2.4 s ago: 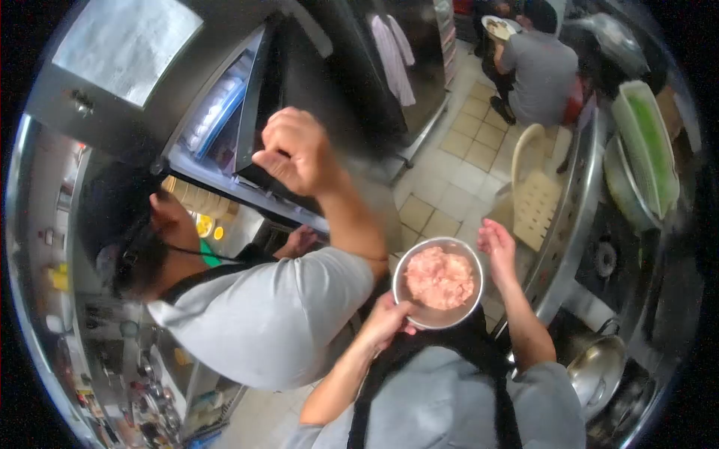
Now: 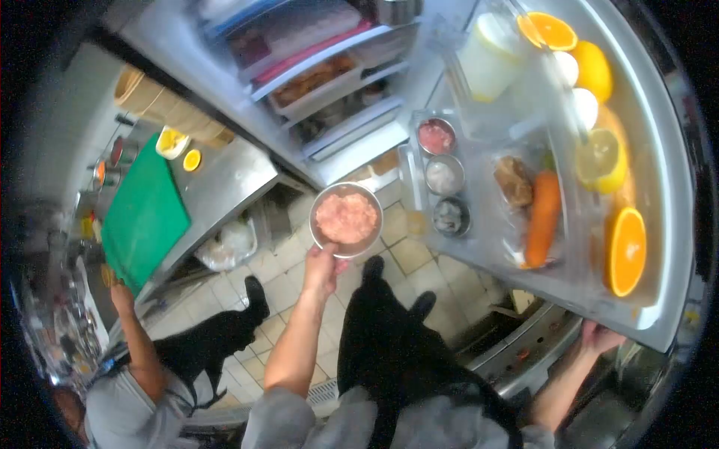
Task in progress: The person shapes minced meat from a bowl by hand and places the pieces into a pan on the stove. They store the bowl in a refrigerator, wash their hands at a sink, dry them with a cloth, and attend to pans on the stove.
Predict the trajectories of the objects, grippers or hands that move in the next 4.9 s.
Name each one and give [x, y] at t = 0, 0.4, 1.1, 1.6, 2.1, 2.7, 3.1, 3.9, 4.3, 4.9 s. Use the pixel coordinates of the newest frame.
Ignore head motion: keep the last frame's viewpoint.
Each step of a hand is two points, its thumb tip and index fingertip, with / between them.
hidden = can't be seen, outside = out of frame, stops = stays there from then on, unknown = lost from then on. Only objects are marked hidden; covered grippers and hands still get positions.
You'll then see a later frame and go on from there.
steel bowl of minced meat: [346, 220] [372, 140] [372, 88] [372, 89] hidden hidden hidden hidden hidden hidden
refrigerator door: [545, 174] [537, 170] [524, 180] [530, 147] [516, 191] [149, 263] [149, 263] hidden hidden hidden
left hand: [336, 245]/[337, 241] [365, 154]/[365, 155] [369, 94]/[370, 93] [358, 231]/[358, 231] [318, 416]/[318, 413] [281, 420]/[272, 416] [265, 441]/[265, 439] [336, 419]/[339, 414] [292, 447]/[293, 444] outside/[213, 448]
right hand: [631, 321]/[629, 295] [627, 295]/[629, 284] [626, 291]/[628, 285] [598, 292]/[597, 280] [484, 363]/[479, 346] [290, 409]/[290, 396] [240, 396]/[240, 389] [188, 406]/[189, 402] [186, 414]/[186, 409] [155, 406]/[158, 405]

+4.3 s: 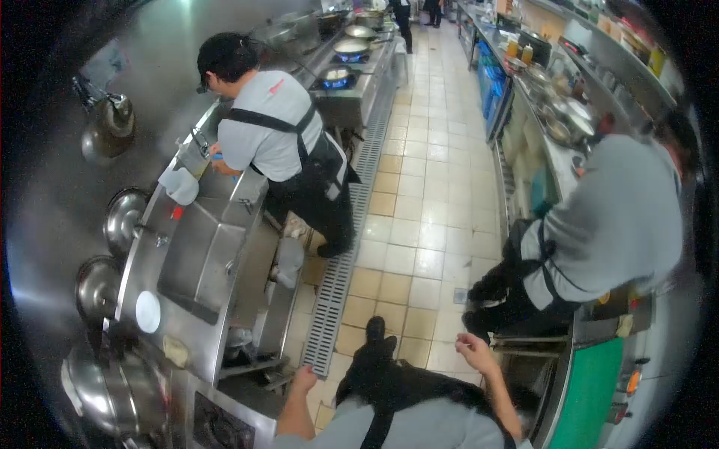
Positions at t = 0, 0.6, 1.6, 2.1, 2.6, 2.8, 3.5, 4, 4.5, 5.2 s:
left hand: [313, 373]/[313, 367] [367, 234]/[366, 235] [373, 187]/[374, 192] [393, 78]/[394, 78] [399, 53]/[402, 54] [399, 42]/[399, 43] [399, 18]/[398, 19] [433, 25]/[432, 26] [414, 61]/[410, 64] [434, 22]/[433, 25]
right hand: [456, 346]/[458, 338] [490, 253]/[487, 254] [456, 106]/[455, 111] [474, 101]/[471, 103] [464, 66]/[462, 67] [449, 47]/[447, 51] [464, 50]/[463, 54] [472, 54]/[471, 57] [486, 34]/[487, 35] [497, 34]/[498, 33]

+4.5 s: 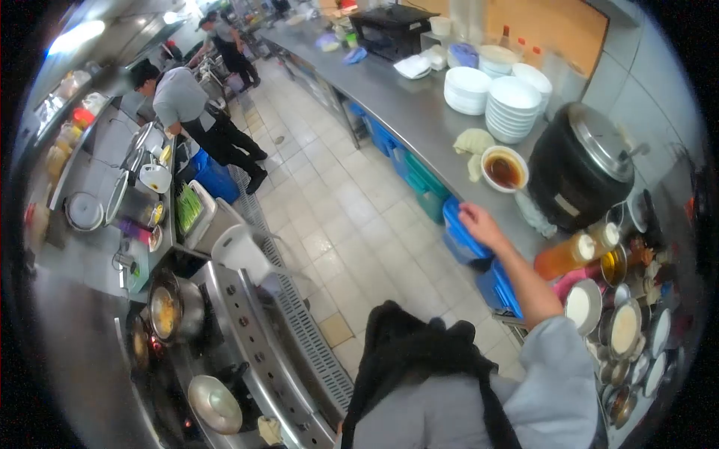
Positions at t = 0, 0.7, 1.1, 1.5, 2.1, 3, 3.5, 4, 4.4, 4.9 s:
pale yellow-green cloth: [472, 145] [469, 138] [464, 149] [401, 110] [316, 152] [284, 129] [316, 94] [355, 95] [402, 80] [349, 130]
left hand: [356, 415]/[354, 419] [281, 275]/[285, 278] [326, 198]/[328, 205] [347, 136]/[364, 139] [292, 130]/[296, 119] [313, 125]/[297, 120] [305, 108]/[334, 97] [363, 117]/[350, 100] [330, 246]/[304, 253] [344, 334]/[342, 344]
right hand: [461, 215]/[461, 208] [462, 148]/[461, 138] [461, 127]/[455, 123] [401, 91]/[397, 89] [296, 91]/[269, 117] [299, 121]/[286, 132] [323, 127]/[323, 122] [357, 101]/[351, 100] [409, 74]/[405, 62] [265, 205]/[259, 207]

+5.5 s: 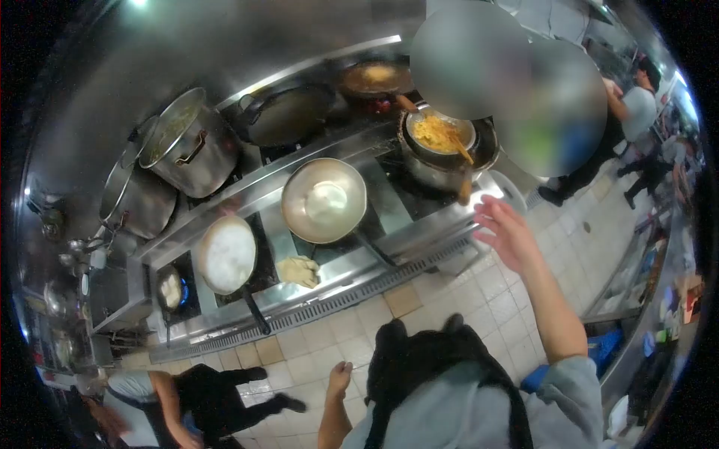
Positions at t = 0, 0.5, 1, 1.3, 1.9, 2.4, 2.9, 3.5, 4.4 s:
mesh skimmer with wooden handle: [388, 90] [388, 90] [381, 84] [383, 80] [389, 73] [425, 90] [439, 125] stops
fried tofu block: [379, 73] [379, 73] [379, 73] [369, 75] [374, 68] [414, 82] [425, 115] stops
left hand: [351, 363]/[344, 362] [359, 362]/[357, 363] [386, 366]/[387, 365] [359, 362]/[357, 362] [367, 358]/[362, 360] [362, 344]/[359, 346] [342, 327]/[336, 329] [349, 343]/[338, 343] [363, 352]/[350, 353]
right hand: [497, 206]/[485, 198] [435, 116]/[425, 126] [407, 98]/[410, 102] [416, 101]/[417, 103] [431, 99]/[428, 98] [511, 154]/[497, 148] [516, 183]/[499, 188] [476, 221]/[480, 211] [470, 221]/[469, 217]

